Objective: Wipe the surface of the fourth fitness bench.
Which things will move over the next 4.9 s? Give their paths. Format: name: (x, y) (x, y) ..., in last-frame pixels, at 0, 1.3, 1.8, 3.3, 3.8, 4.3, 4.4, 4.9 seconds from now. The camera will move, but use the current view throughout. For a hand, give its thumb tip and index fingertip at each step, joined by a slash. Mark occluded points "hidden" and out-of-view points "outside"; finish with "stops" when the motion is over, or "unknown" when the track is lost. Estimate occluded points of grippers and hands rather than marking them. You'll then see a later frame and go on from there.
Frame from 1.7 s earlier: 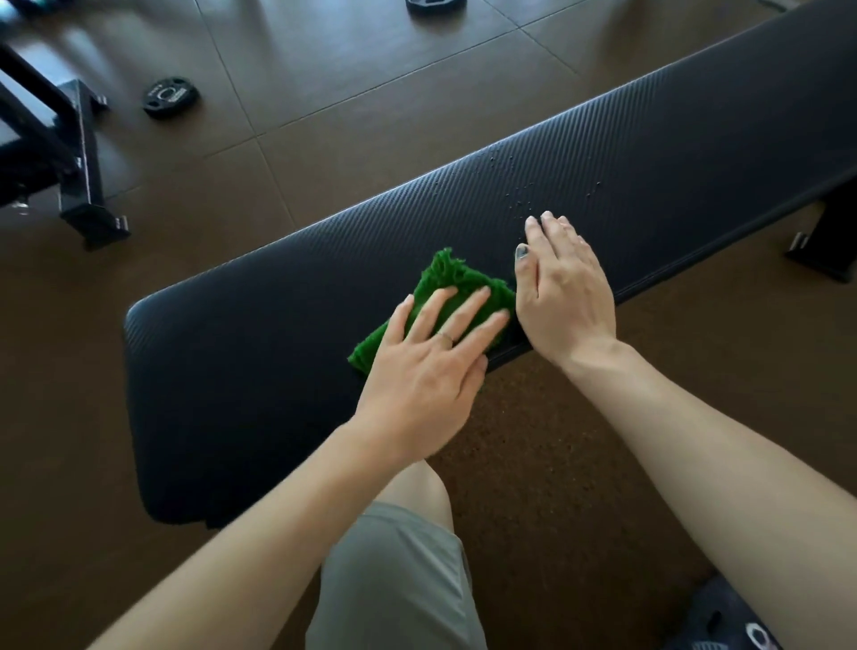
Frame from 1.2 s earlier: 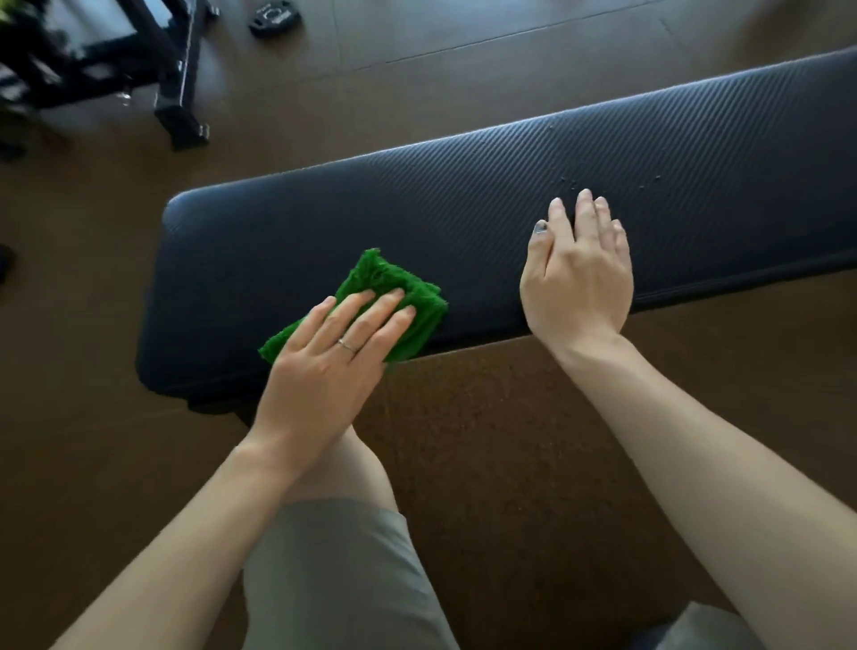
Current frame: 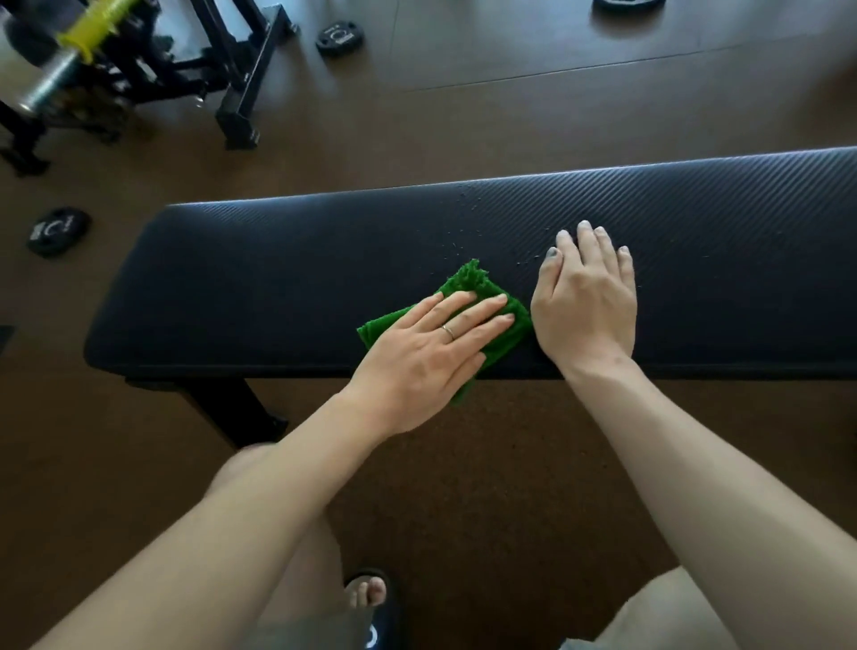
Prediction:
green cleaning rag: (449, 324) (396, 199) (447, 275) (556, 260) (543, 317) (482, 329) (516, 324) (647, 314)
left hand: (478, 350)/(502, 308) (426, 183)/(437, 172) (467, 312)/(499, 274) (594, 271)/(611, 227) (577, 360)/(600, 302) (499, 364)/(530, 316) (537, 362)/(569, 315) (674, 367)/(713, 309)
right hand: (558, 253)/(572, 230) (557, 250)/(572, 231) (560, 253)/(575, 232) (674, 265)/(683, 245) (678, 261)/(680, 248) (672, 264)/(678, 245) (700, 254)/(685, 254) (781, 256)/(771, 243)

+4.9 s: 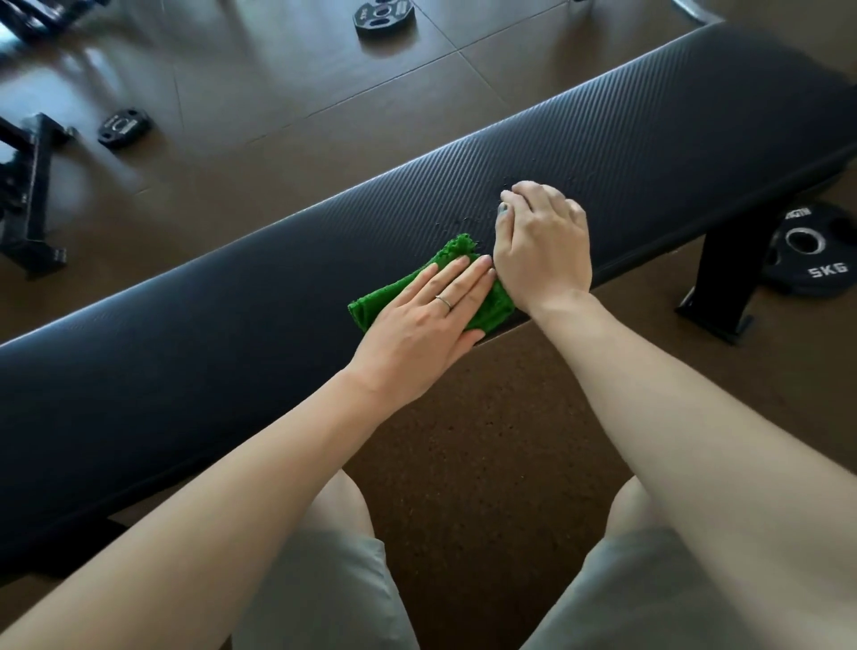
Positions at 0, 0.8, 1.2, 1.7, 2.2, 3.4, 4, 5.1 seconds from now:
green cleaning rag: (437, 292) (418, 281) (412, 281) (406, 200) (393, 186) (406, 168) (457, 215) (533, 239)
left hand: (476, 327)/(482, 266) (454, 283)/(453, 233) (443, 285)/(444, 233) (434, 208)/(434, 167) (415, 172)/(414, 154) (439, 164)/(432, 137) (465, 204)/(489, 190) (570, 237)/(581, 195)
right hand: (510, 205)/(510, 195) (498, 214)/(508, 195) (502, 218)/(509, 194) (504, 216)/(509, 191) (512, 211)/(512, 190) (527, 206)/(540, 185) (569, 212)/(581, 190) (626, 187)/(610, 175)

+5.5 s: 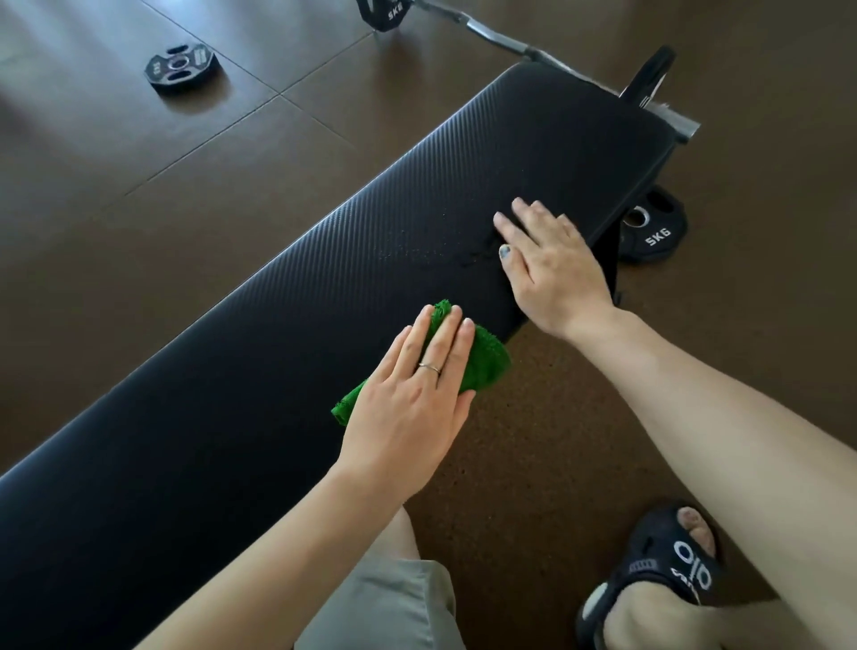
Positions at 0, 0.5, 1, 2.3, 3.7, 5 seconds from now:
green cleaning rag: (428, 366) (480, 302) (480, 304) (410, 246) (451, 207) (538, 224)
left hand: (463, 387)/(456, 322) (523, 319)/(501, 257) (517, 311)/(485, 256) (428, 223)/(383, 195) (470, 184)/(443, 150) (574, 206)/(546, 173)
right hand: (507, 247)/(500, 215) (520, 215)/(509, 204) (498, 180)/(489, 187) (486, 195)/(471, 166) (550, 150)/(532, 126) (568, 128)/(547, 123)

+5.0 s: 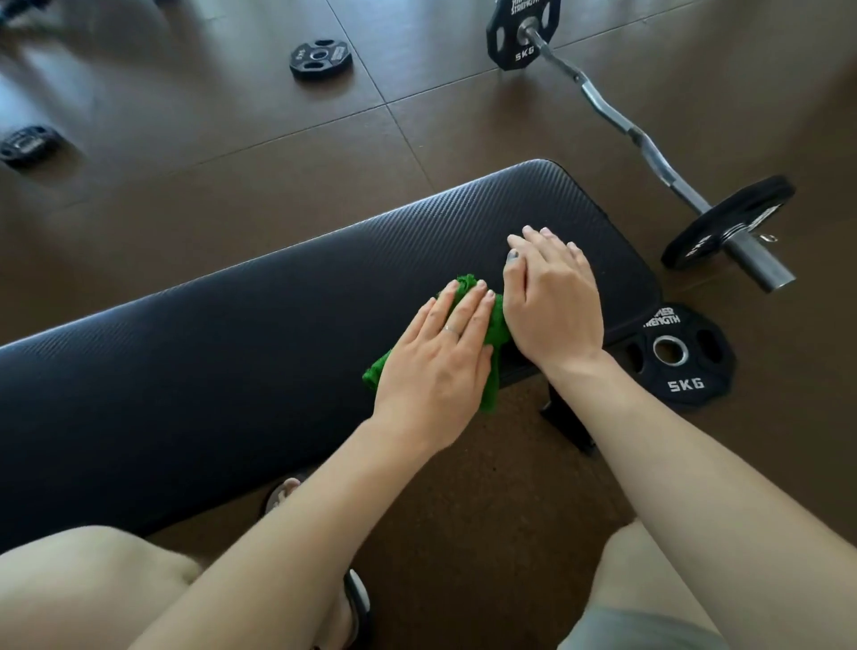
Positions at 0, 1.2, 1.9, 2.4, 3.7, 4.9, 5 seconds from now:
green cleaning rag: (445, 343) (478, 305) (469, 338) (479, 338) (532, 343) (458, 244) (482, 209)
left hand: (485, 340)/(481, 291) (379, 349)/(367, 319) (383, 352)/(367, 323) (384, 352)/(370, 322) (381, 357)/(370, 327) stops
right hand: (519, 255)/(518, 237) (419, 328)/(458, 283) (423, 371)/(439, 335) (437, 370)/(453, 319) (487, 350)/(536, 326) (427, 257)/(435, 219) (452, 219)/(463, 186)

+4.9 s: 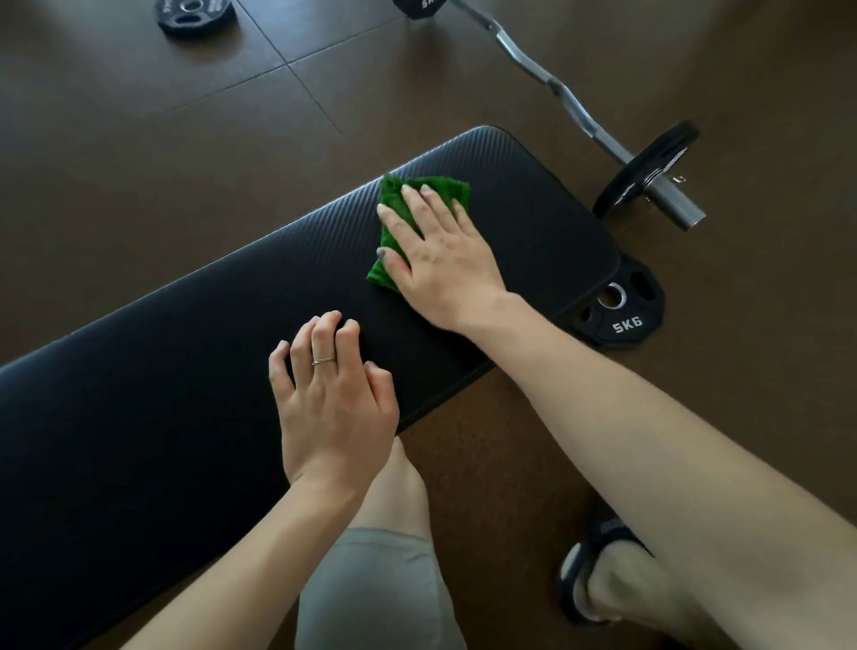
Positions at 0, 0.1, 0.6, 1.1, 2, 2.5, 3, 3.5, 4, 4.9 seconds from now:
green cleaning rag: (419, 228) (437, 187) (581, 229) (514, 182) (402, 177) (542, 202) (395, 260) (381, 291) (286, 434) (344, 403)
left hand: (365, 364)/(344, 332) (364, 364)/(344, 331) (365, 365)/(345, 332) (365, 365)/(345, 333) (364, 364)/(343, 331) (364, 364)/(344, 331) (365, 363)/(344, 330) (300, 361)/(298, 334) (146, 338)/(159, 320) (293, 311)/(326, 305)
right hand: (390, 247)/(390, 203) (408, 201)/(412, 163) (566, 226)/(599, 198) (477, 196)/(505, 161) (380, 183)/(377, 158) (508, 220)/(531, 187) (375, 294)/(359, 260) (358, 324)/(340, 277) (278, 486)/(239, 441) (324, 344)/(308, 334)

